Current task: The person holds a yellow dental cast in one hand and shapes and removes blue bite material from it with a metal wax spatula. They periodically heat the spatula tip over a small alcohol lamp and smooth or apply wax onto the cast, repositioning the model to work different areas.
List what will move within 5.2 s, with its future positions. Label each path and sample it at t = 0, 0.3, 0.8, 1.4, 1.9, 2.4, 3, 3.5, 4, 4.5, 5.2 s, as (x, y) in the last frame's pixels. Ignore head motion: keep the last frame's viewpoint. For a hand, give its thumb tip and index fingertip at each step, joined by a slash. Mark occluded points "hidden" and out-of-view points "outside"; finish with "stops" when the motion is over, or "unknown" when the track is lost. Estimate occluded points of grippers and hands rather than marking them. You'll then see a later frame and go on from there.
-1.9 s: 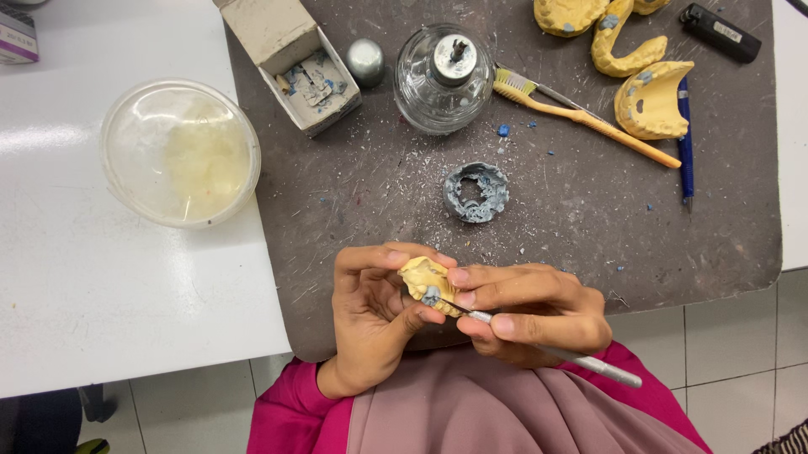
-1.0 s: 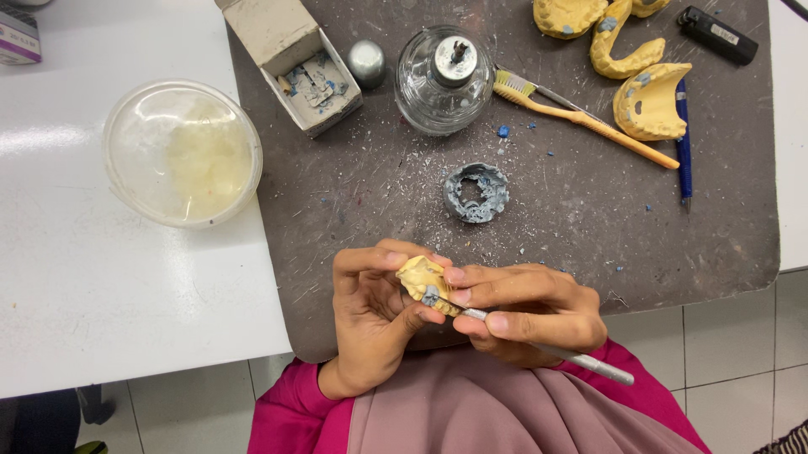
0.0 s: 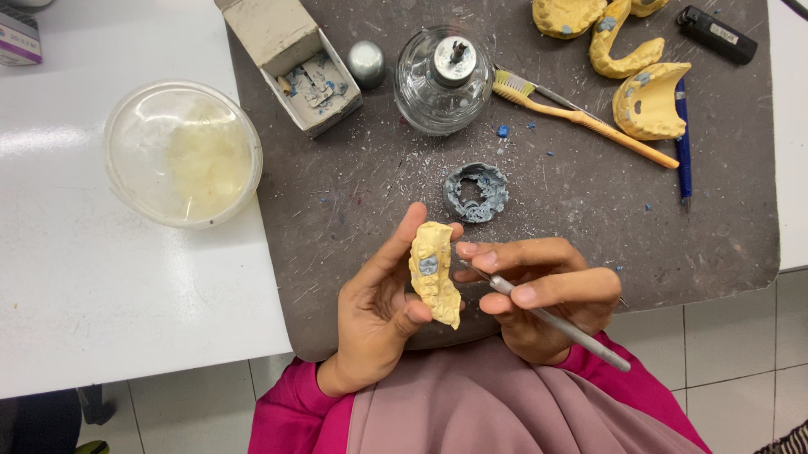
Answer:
yellow partial dental cast with blue wax tooth: (433, 274) (413, 263) (388, 276) (408, 298) (421, 308) (422, 307) (409, 309) (411, 313) (419, 318) (420, 332) (426, 329)
silver-handled carving knife: (545, 314) (504, 308) (522, 327) (521, 352) (536, 350) (547, 354) (530, 364) (534, 359) (544, 365) (550, 368) (549, 374)
left hand: (426, 311)/(416, 212) (418, 304)/(384, 215) (401, 307)/(374, 225) (423, 316)/(401, 262) (443, 317)/(422, 279) (441, 321)/(418, 271) (427, 325)/(405, 270) (432, 326)/(415, 282) (438, 330)/(419, 291) (448, 341)/(428, 310) (456, 347)/(430, 320)
right hand: (487, 300)/(523, 278) (457, 284)/(484, 268) (476, 325)/(500, 284) (457, 323)/(501, 315) (462, 322)/(499, 313) (467, 324)/(505, 316) (453, 332)/(490, 326) (459, 329)/(495, 321) (467, 333)/(507, 326) (470, 338)/(510, 328) (464, 337)/(512, 336)

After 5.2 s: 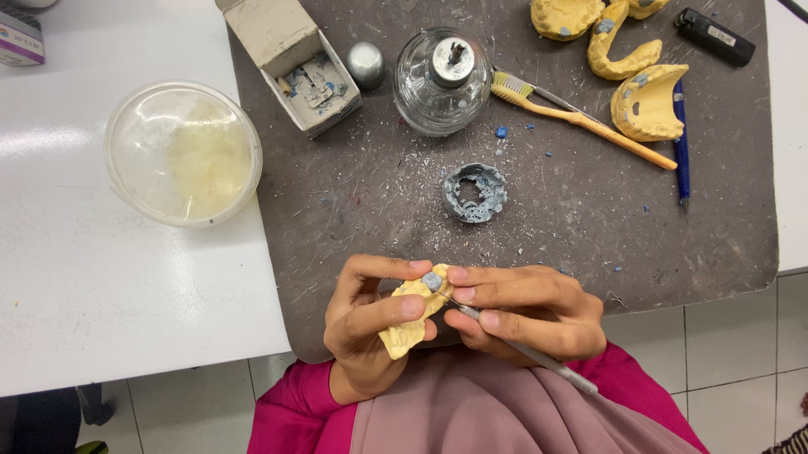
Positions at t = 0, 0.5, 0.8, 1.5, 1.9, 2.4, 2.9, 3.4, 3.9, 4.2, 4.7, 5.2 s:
yellow partial dental cast with blue wax tooth: (413, 310) (409, 299) (388, 290) (374, 287) (378, 287) (353, 277) (308, 273) (280, 289) (280, 256) (311, 255) (299, 264) (309, 277)
silver-handled carving knife: (519, 344) (527, 342) (507, 342) (496, 336) (505, 340) (474, 334) (543, 223) (499, 214) stops
yellow-orange toothbrush: (581, 119) (581, 119) (581, 119) (581, 119) (581, 119) (581, 119) (581, 119) (547, 123) (497, 242) (496, 259) (547, 236) (518, 247)
left hand: (441, 328)/(415, 300) (416, 318)/(402, 260) (383, 308)/(372, 232) (367, 302)/(348, 228) (367, 299)/(357, 223) (345, 287)/(351, 222) (313, 286)/(302, 211) (290, 304)/(289, 258) (297, 270)/(287, 231) (329, 271)/(327, 229) (313, 275)/(305, 234) (285, 293)/(325, 216)
right hand: (448, 318)/(490, 314) (457, 322)/(498, 311) (441, 327)/(472, 312) (425, 316)/(451, 306) (438, 313)/(469, 309) (408, 281)/(392, 285) (498, 250)/(549, 251) (510, 161)/(519, 127) (475, 247)/(468, 222) (495, 273)/(476, 238) (548, 257)/(524, 214) (505, 263)/(508, 232)

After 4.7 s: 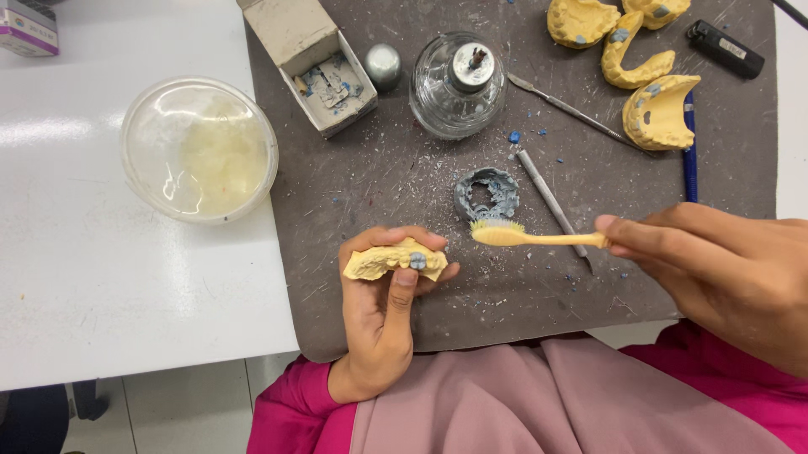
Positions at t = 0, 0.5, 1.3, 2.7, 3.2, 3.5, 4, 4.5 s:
yellow partial dental cast with blue wax tooth: (396, 260) (406, 271) (410, 286) (395, 286) (378, 288) (397, 285) (374, 298) (400, 317)
yellow-orange toothbrush: (587, 240) (566, 250) (498, 312) (571, 190) (575, 125) (594, 119) (601, 70) (604, 103)
double-ended metal wax spatula: (576, 112) (576, 112) (576, 112) (576, 112) (576, 112) (576, 112) (576, 112) (622, 129)
left hand: (409, 270)/(401, 234) (394, 284)/(413, 218) (375, 279)/(433, 243) (369, 288)/(399, 230) (388, 297)/(385, 265) (415, 295)/(402, 265) (408, 305)/(380, 280) (431, 323)/(405, 299)
right hand: (613, 258)/(596, 220) (585, 262)/(592, 235) (532, 313)/(497, 304) (580, 204)/(577, 176) (566, 210)/(573, 180) (588, 148)/(610, 109) (596, 107)/(605, 80) (628, 133)/(651, 103)

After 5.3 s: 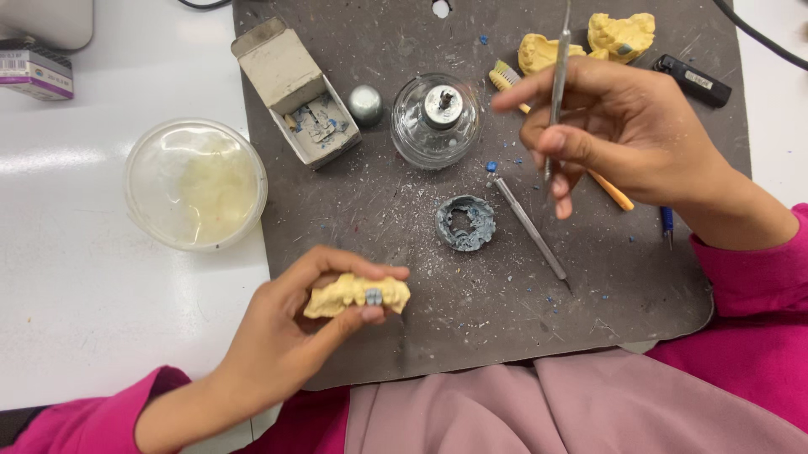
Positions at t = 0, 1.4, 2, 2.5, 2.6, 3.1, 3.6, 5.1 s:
yellow partial dental cast with blue wax tooth: (357, 296) (354, 77) (345, 68) (362, 103) (367, 115) (352, 104) (349, 92) (334, 61)
double-ended metal wax spatula: (557, 101) outside outside outside outside outside outside outside
blue-grey wax ring: (465, 223) (465, 223) (465, 223) (439, 166) (438, 167) (413, 148) stops
left hand: (374, 308)/(379, 274) (354, 96)/(366, 54) (346, 76)/(366, 44) (365, 112)/(384, 87) (368, 123)/(390, 102) (356, 125)/(363, 83) (355, 107)/(363, 78) (340, 73)/(351, 39)
right hand: (538, 152)/(508, 70) outside outside outside outside outside outside outside

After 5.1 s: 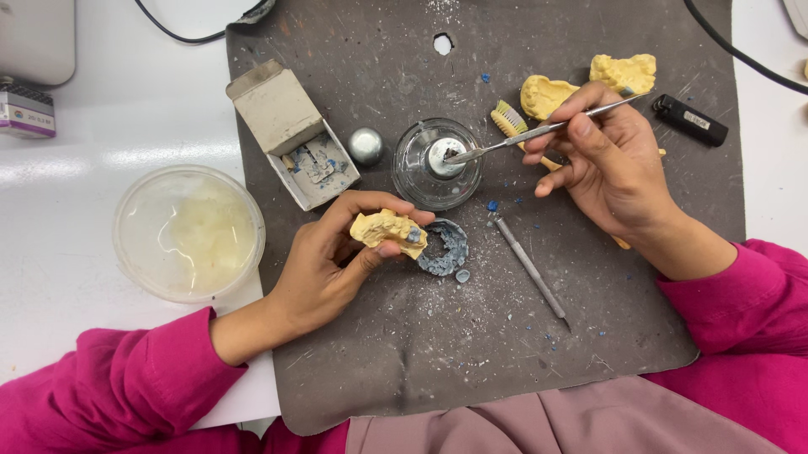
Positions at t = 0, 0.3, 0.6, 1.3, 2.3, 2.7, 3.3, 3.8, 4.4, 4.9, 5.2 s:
yellow partial dental cast with blue wax tooth: (389, 231) (386, 234) (387, 246) (386, 244) (394, 232) (406, 246) (427, 263) (432, 279) (437, 295) stops
double-ended metal wax spatula: (550, 127) (572, 138) (546, 160) (533, 158) (556, 176) (538, 222) (583, 256) (586, 294) (579, 335) (576, 338) (573, 337)
left hand: (395, 244)/(405, 208) (391, 246)/(401, 208) (388, 258)/(401, 222) (391, 255)/(402, 222) (394, 255)/(412, 201) (412, 270)/(426, 218) (425, 274)/(424, 243) (432, 287)/(431, 262) (440, 305)/(431, 277) stops
right hand: (584, 117)/(565, 120) (586, 128)/(590, 128) (552, 150)/(568, 136) (529, 154)/(542, 143) (553, 168)/(555, 160) (501, 241)/(514, 222) (519, 262)/(545, 241) (526, 290)/(548, 286) (524, 309)/(562, 313) (515, 306)/(545, 309) (508, 305)/(534, 306)

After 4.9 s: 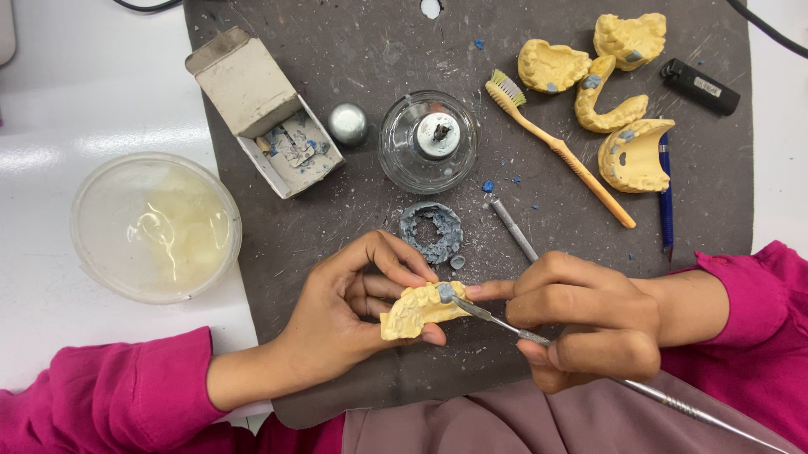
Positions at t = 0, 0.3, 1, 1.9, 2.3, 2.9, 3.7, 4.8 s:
double-ended metal wax spatula: (606, 373) (603, 374) (603, 374) (601, 383) (601, 376) (601, 375) (607, 370) (611, 408)
right hand: (524, 328)/(562, 331) (514, 325)/(549, 331) (514, 327)/(544, 332) (515, 331)/(560, 335) (512, 329)/(546, 333) (515, 327)/(555, 333) (514, 325)/(540, 325) (525, 361)/(585, 352)

